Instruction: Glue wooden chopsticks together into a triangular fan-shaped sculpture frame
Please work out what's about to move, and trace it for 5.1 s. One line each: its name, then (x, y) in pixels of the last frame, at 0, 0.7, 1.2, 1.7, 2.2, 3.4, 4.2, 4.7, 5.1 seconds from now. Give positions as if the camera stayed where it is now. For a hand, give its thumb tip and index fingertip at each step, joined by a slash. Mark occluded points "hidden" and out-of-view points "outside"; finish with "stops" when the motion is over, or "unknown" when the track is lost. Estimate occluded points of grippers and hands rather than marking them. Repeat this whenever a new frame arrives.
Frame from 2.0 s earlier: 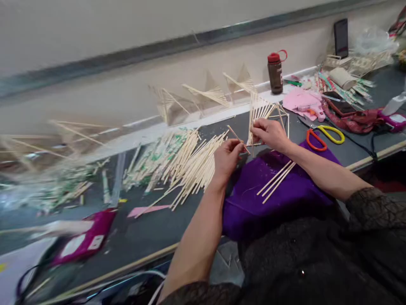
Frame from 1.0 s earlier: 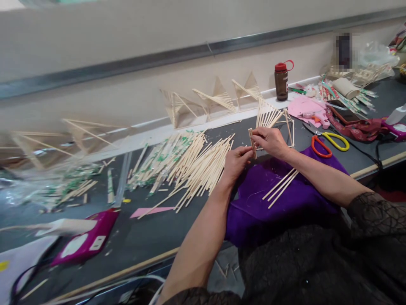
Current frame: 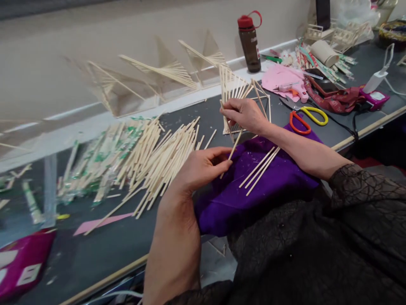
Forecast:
wooden chopstick: hidden hidden hidden hidden (261, 156) (256, 156) (219, 130) (223, 130) (224, 130)
left hand: (232, 164)/(238, 157) (264, 165)/(258, 161) (257, 160)/(257, 164) (257, 169)/(257, 169) (255, 163)/(252, 164) (247, 168)/(247, 171) (228, 136)/(229, 132) (228, 135)/(231, 133) (228, 135)/(232, 133)
right hand: (221, 109)/(224, 118) (222, 106)/(226, 114) (222, 111)/(226, 118) (222, 112)/(225, 120) (222, 113)/(226, 120) (222, 112)/(227, 119) (221, 118)/(223, 124) (220, 120)/(220, 127) (220, 121)/(218, 127)

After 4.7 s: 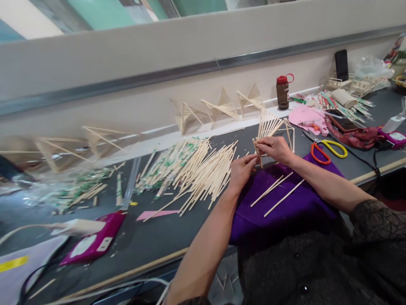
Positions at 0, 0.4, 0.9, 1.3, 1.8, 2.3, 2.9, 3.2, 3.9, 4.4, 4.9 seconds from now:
wooden chopstick: (256, 152) (257, 153) (272, 184) (267, 191) stops
wooden chopstick: hidden hidden hidden hidden hidden hidden hidden hidden (236, 143) (256, 152) (261, 153)
left hand: (260, 157)/(261, 156) (260, 157)/(262, 156) (276, 182)/(280, 184) (254, 167)/(256, 167) (234, 183)/(237, 180) (233, 183)/(235, 177) (226, 178)/(224, 173) (234, 172)/(236, 171) (237, 145)/(239, 146) (258, 153)/(260, 155) (262, 155)/(264, 153)
right hand: (257, 145)/(256, 150) (257, 146)/(254, 150) (261, 141)/(264, 146) (259, 143)/(263, 148) (259, 144)/(261, 147) (259, 144)/(262, 147) (259, 144)/(261, 147) (259, 144)/(262, 148) (259, 144)/(262, 149) (262, 141)/(265, 148) (261, 144)/(260, 149)

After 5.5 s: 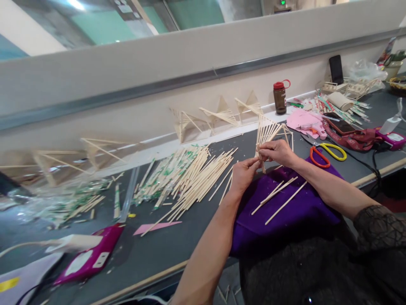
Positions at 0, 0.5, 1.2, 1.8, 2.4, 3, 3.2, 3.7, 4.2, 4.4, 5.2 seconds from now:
wooden chopstick: (260, 158) (268, 158) (278, 186) stops
wooden chopstick: hidden hidden hidden hidden (238, 153) (256, 155) (258, 155) (261, 157) (248, 153) (243, 155) (237, 161)
left hand: (262, 161)/(264, 159) (265, 167)/(268, 165) (241, 184)/(244, 181) (221, 183)/(223, 186) (243, 159)/(245, 156) (261, 159)/(262, 158) (262, 160)/(263, 159) (264, 160)/(265, 160) (253, 154)/(252, 156) (247, 155)/(246, 159) (237, 164)/(239, 170)
right hand: (260, 152)/(258, 157) (261, 148)/(262, 151) (259, 149)/(262, 153) (260, 149)/(263, 153) (259, 150)/(262, 153) (260, 148)/(263, 155) (261, 149)/(262, 154) (262, 150)/(262, 156) (261, 147)/(262, 151) (262, 155)/(262, 154) (265, 152)/(265, 151)

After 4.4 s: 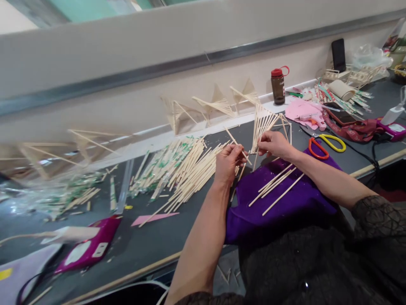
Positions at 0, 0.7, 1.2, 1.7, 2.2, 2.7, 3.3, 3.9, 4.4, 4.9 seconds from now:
short wooden chopstick: (257, 154) (258, 149) (250, 160) (241, 157) stops
wooden chopstick: (239, 147) (233, 152) (235, 147) (254, 147) (259, 143) (259, 139) (262, 141) (265, 136) (268, 116) (276, 120)
left hand: (243, 146)/(242, 151) (233, 156)/(235, 162) (236, 151)/(237, 155) (252, 155)/(253, 160) (255, 157)/(257, 160) (248, 155)/(249, 161) (254, 155)/(251, 166) (253, 150)/(252, 150) (266, 129)/(267, 135) (270, 136)/(274, 141)
right hand: (258, 146)/(259, 146) (262, 143)/(262, 142) (264, 154)/(262, 156) (256, 136)/(254, 136) (258, 125)/(264, 138) (266, 116)/(269, 130) (269, 115)/(270, 128) (273, 107)/(275, 114) (270, 92)/(274, 94) (273, 100)/(277, 99)

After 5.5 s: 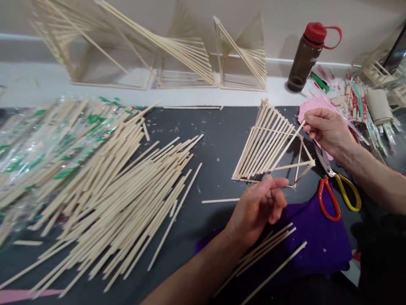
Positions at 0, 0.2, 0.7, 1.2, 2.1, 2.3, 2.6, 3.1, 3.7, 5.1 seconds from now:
left hand: (278, 173)/(289, 185) (278, 170)/(288, 182) (269, 164)/(284, 179) (276, 168)/(284, 180) (278, 167)/(281, 180) (280, 167)/(282, 179) (279, 166)/(281, 180) (281, 167)/(283, 180) (272, 166)/(280, 168) (271, 164)/(281, 158)
right hand: (301, 117)/(307, 117) (302, 118)/(307, 118) (300, 119)/(304, 118) (297, 120)/(301, 120) (298, 130)/(291, 130) (298, 131)/(291, 130) (298, 133)/(291, 131) (297, 132)/(293, 136) (298, 136)/(293, 149) (305, 133)/(297, 131)

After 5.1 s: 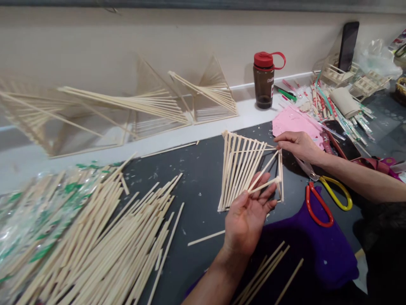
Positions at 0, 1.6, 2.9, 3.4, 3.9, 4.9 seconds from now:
wooden chopstick: (263, 171) (268, 236) (294, 217) (298, 216) (296, 219) (303, 219)
left hand: (248, 187)/(260, 177) (272, 237)/(272, 231) (308, 218)/(303, 222) (310, 216)/(307, 220) (309, 222)/(305, 221) (313, 229)/(298, 228)
right hand: (279, 145)/(272, 145) (280, 180)/(274, 178) (323, 152)/(322, 157) (320, 152)/(321, 156) (317, 160)/(312, 166) (314, 185)/(308, 185)

